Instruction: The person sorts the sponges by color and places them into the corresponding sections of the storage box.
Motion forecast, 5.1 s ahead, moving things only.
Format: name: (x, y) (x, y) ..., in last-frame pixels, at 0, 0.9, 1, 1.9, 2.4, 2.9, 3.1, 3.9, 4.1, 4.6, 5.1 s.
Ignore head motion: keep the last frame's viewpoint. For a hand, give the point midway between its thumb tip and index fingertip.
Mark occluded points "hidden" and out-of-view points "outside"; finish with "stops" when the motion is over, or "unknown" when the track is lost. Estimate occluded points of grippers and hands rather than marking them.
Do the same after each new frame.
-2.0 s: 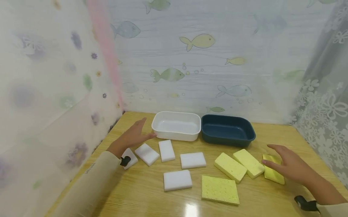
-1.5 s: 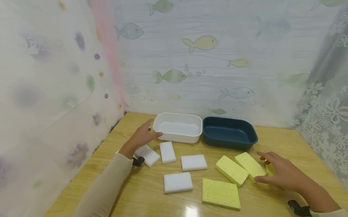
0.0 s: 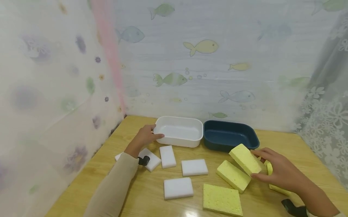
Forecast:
thick yellow sponge: (246, 160) (217, 136) (214, 134) (194, 122) (191, 127) (190, 128) (190, 128) (191, 133) stops
right hand: (249, 164) (220, 140) (216, 138) (196, 129) (191, 134) (191, 133) (190, 134) (190, 132) (191, 133) (196, 138) (207, 145)

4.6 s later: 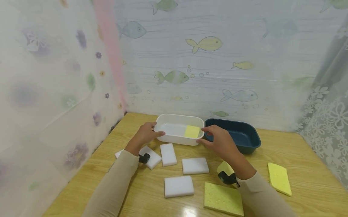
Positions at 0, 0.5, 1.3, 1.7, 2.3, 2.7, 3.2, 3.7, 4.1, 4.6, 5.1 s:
thick yellow sponge: (227, 171) (227, 171) (227, 171) (227, 171) (234, 174) (234, 173) (233, 170) (227, 157) (218, 149) (211, 140) (202, 128)
right hand: (198, 137) (209, 145) (227, 161) (232, 165) (233, 170) (231, 171) (230, 167) (224, 155) (217, 147) (210, 138) (200, 129)

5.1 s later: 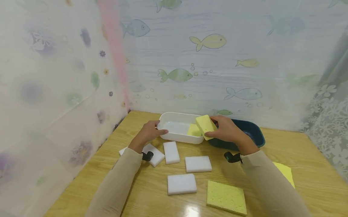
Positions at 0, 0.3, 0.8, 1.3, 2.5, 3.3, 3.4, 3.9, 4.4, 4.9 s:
thick yellow sponge: (206, 127) (199, 123) (195, 119) (194, 121) (193, 126) (195, 128) stops
right hand: (203, 128) (197, 126) (193, 122) (193, 123) (192, 131) (193, 128) (194, 129) (204, 146) (219, 164) (219, 182)

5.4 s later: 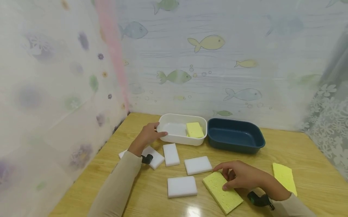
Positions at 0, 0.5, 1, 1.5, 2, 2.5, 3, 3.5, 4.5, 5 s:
wide porous yellow sponge: (222, 192) (221, 190) (221, 190) (220, 189) (217, 189) (217, 189) (214, 187) (215, 182) (207, 157) (201, 145)
right hand: (217, 178) (217, 178) (217, 178) (216, 177) (221, 181) (221, 183) (220, 182) (222, 180) (213, 157) (207, 145)

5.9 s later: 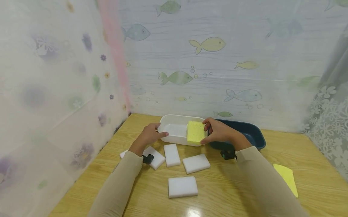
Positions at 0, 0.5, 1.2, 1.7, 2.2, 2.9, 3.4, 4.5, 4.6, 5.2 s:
right hand: (200, 133) (199, 129) (199, 129) (199, 129) (199, 129) (205, 131) (217, 146) (281, 166) (284, 168) (286, 175)

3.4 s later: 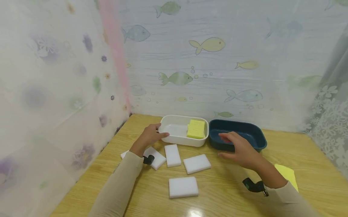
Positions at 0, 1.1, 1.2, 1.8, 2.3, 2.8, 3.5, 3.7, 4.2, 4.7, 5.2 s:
thin bright yellow sponge: (287, 176) (287, 176) (287, 176) (287, 176) (288, 179) (289, 178) (292, 176) (292, 174) (281, 162) (254, 149) (232, 138)
right hand: (217, 146) (282, 166) (284, 169) (287, 175) (288, 178) (290, 178) (293, 176) (293, 174) (282, 162) (256, 149) (233, 139)

